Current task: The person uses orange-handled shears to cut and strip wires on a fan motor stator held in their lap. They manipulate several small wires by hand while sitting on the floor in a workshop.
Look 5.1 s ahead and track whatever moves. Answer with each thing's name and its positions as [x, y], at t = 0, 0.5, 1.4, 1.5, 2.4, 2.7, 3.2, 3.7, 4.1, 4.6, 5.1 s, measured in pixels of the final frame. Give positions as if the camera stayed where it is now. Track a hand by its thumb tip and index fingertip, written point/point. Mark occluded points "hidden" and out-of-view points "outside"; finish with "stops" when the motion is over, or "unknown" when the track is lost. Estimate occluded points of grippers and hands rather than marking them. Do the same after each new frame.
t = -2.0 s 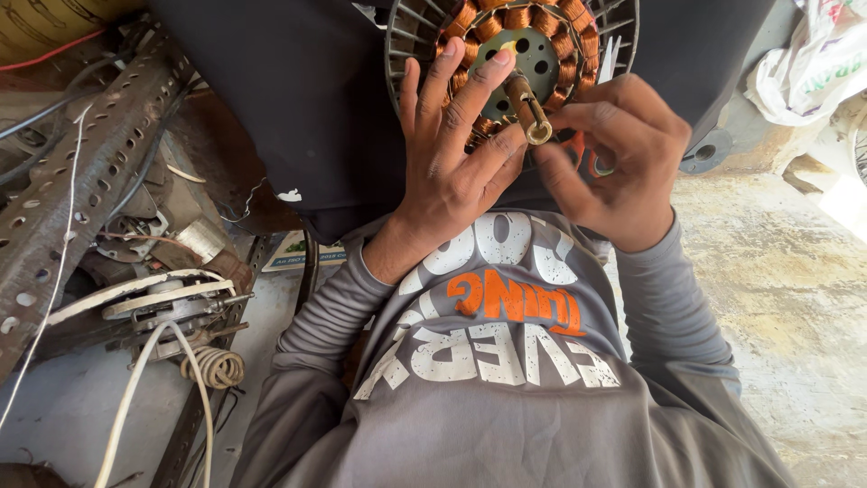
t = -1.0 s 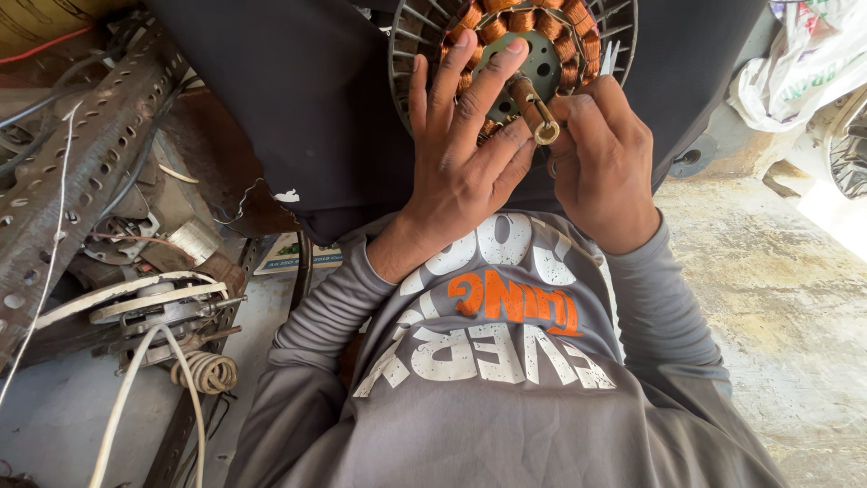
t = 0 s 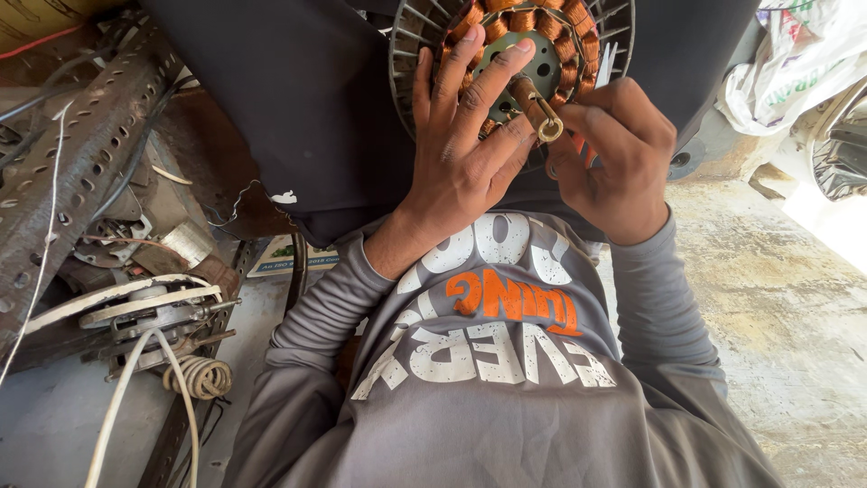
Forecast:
orange-handled scissors: [599, 95] [599, 95] [585, 181] [576, 184] [566, 160] [567, 158] [627, 113] [624, 123] [620, 123] [604, 130] [605, 209]
left hand: [538, 134]/[528, 131] [537, 133]/[519, 139] [535, 125]/[535, 114] [537, 125]/[536, 114] [537, 123]/[538, 114] [535, 121]/[532, 116] [527, 131]/[520, 124] [504, 138]/[493, 115] [515, 144]/[503, 130] [523, 152]/[517, 152] [521, 161]/[515, 148]
right hand: [558, 138]/[560, 117] [592, 145]/[610, 130] [554, 198]/[587, 159] [549, 205]/[579, 161] [553, 186]/[564, 145] [558, 180]/[562, 145] [590, 148]/[626, 122] [586, 159]/[615, 124] [583, 158]/[615, 141] [577, 161]/[609, 122] [592, 247]/[590, 191]

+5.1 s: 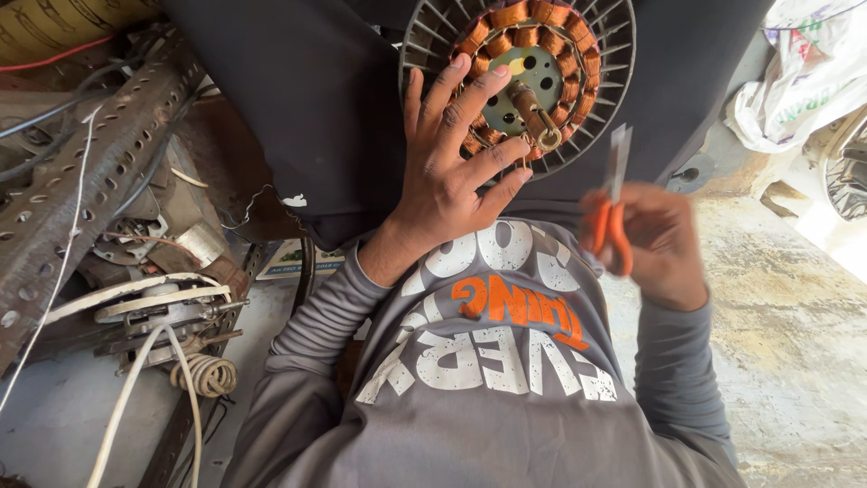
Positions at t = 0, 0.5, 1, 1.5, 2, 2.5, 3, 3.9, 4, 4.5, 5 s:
orange-handled scissors: [611, 210] [559, 232] [559, 230] [559, 228] [555, 223] [567, 233] [566, 234] [571, 225] [570, 223] [577, 223] [576, 218]
left hand: [528, 168]/[522, 155] [529, 159]/[524, 151] [528, 158]/[523, 152] [529, 158]/[523, 157] [526, 160]/[528, 157] [526, 157]/[528, 138] [526, 153]/[526, 150] [529, 156]/[530, 162] stops
right hand: [595, 253]/[594, 198] [591, 271]/[541, 244] [586, 269]/[542, 240] [586, 266]/[541, 238] [576, 263]/[538, 232] [597, 274]/[562, 226] [585, 275]/[559, 231] [601, 268]/[564, 222] [601, 267]/[564, 222] [613, 256]/[564, 238] [614, 249]/[565, 239]

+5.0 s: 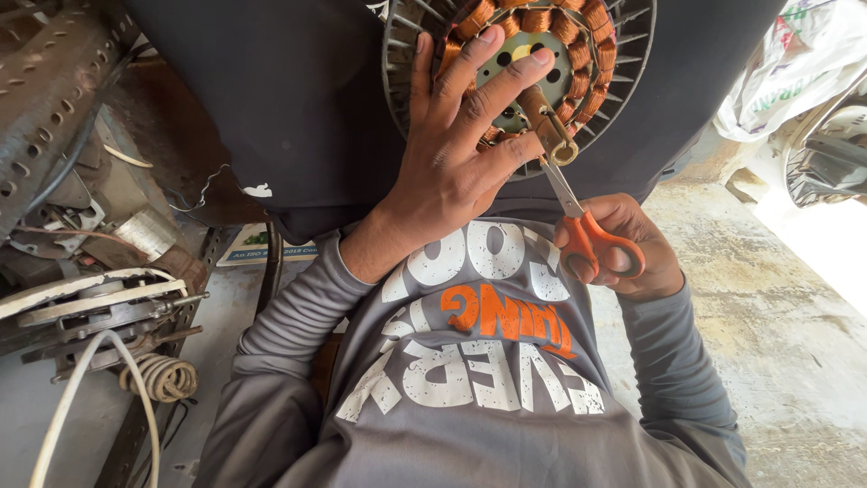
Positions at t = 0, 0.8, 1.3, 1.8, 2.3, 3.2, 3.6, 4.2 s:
orange-handled scissors: [578, 220] [565, 218] [595, 210] [602, 134] stops
left hand: [531, 149]/[536, 152] [537, 147]/[538, 150] [542, 157]/[533, 152] [535, 168]/[520, 150] [532, 159]/[517, 152] [535, 165]/[529, 150] [537, 162]/[527, 151] [531, 156]/[530, 149]
right hand: [620, 257]/[565, 241] [603, 258]/[565, 218] [600, 244]/[597, 209] [588, 166]/[621, 175] [568, 162]/[570, 150] [543, 161]/[552, 149] [544, 162]/[555, 145] [547, 170]/[562, 163]

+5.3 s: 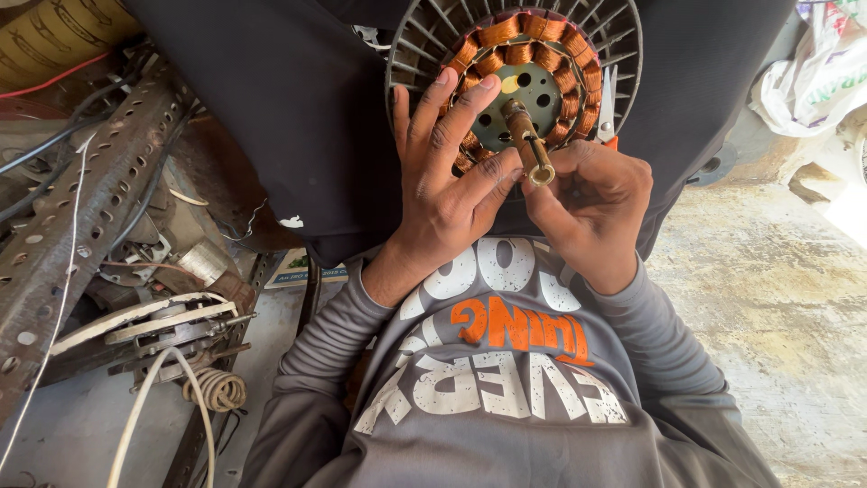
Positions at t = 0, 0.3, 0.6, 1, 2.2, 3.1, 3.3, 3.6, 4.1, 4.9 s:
right hand: [531, 179]/[538, 180] [531, 181]/[532, 176] [532, 175]/[533, 182] [527, 170]/[538, 176] [537, 186]/[543, 172] [517, 189]/[538, 174] [521, 183]/[533, 172] [526, 181]/[529, 162] [524, 180]/[522, 163] [531, 182]/[532, 164]

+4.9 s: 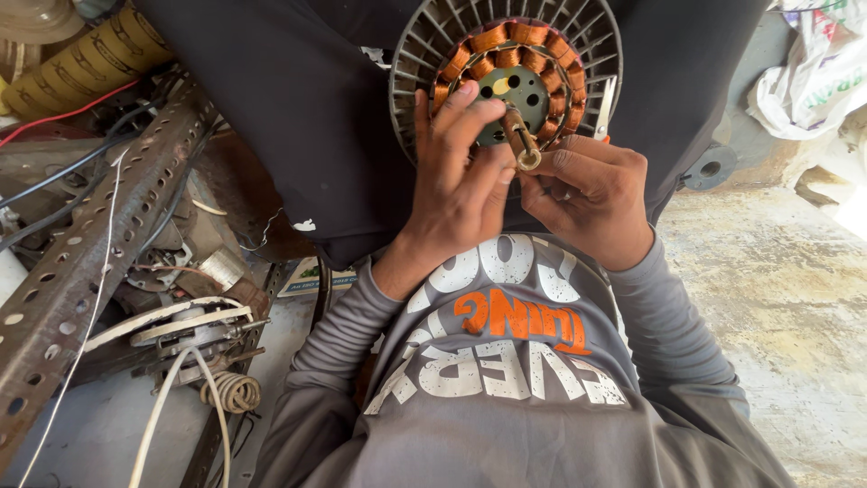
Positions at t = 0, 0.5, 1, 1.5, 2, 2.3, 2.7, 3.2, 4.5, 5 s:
orange-handled scissors: [601, 130] [601, 130] [590, 147] [573, 212] [532, 218] [532, 210] [534, 209] [537, 208] [581, 160] [578, 150]
copper-wound fan motor stator: [508, 98] [506, 100] [504, 93] [500, 99] [505, 106] [506, 103] [508, 101] [509, 100] [496, 119] [501, 120]
left hand: [510, 166]/[509, 155] [518, 169]/[513, 164] [518, 166]/[510, 161] [519, 162]/[506, 162] [524, 163]/[511, 163] [525, 163]/[513, 163] [525, 161]/[515, 160] [525, 162]/[519, 159] [502, 186]/[495, 183] [482, 163]/[477, 144]
right hand: [524, 176]/[523, 159] [526, 173]/[521, 154] [579, 192]/[600, 170] [547, 238]/[565, 205] [507, 247]/[523, 219] [505, 238]/[525, 210] [507, 237]/[526, 208] [510, 235]/[529, 210] [568, 193]/[597, 190] [540, 181]/[548, 162]

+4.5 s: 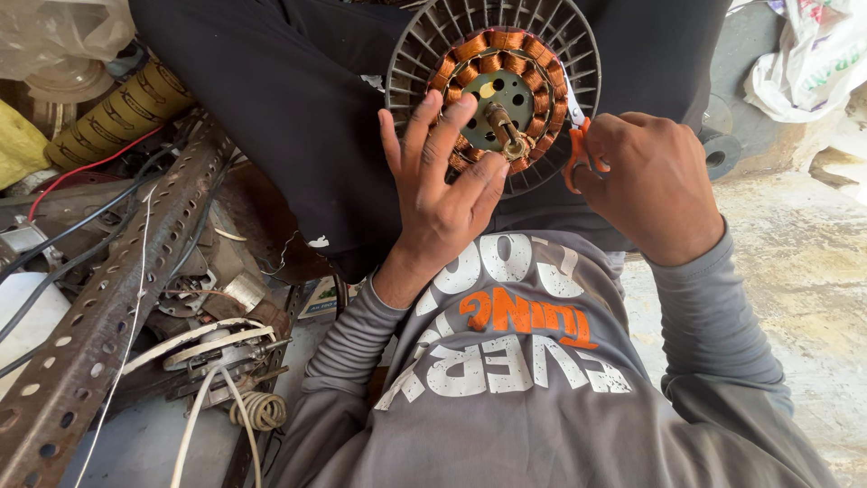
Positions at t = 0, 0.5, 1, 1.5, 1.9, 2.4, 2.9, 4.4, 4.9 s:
orange-handled scissors: [578, 130] [569, 115] stops
copper-wound fan motor stator: [496, 104] [499, 104] [499, 99] [490, 96] [488, 98] [486, 96] [480, 92] [495, 87] [492, 88]
left hand: [507, 168]/[500, 166] [485, 147]/[479, 131] [501, 149]/[498, 141] [499, 145]/[493, 141] [476, 166]/[466, 148] [482, 169]/[476, 167] [484, 175]/[480, 171] [474, 172]/[471, 162] [483, 174]/[477, 170]
right hand: [573, 170]/[601, 163] [542, 158]/[548, 138] [537, 152]/[541, 142] [713, 12]/outside outside outside outside [487, 172]/[496, 159] [507, 170]/[512, 151]

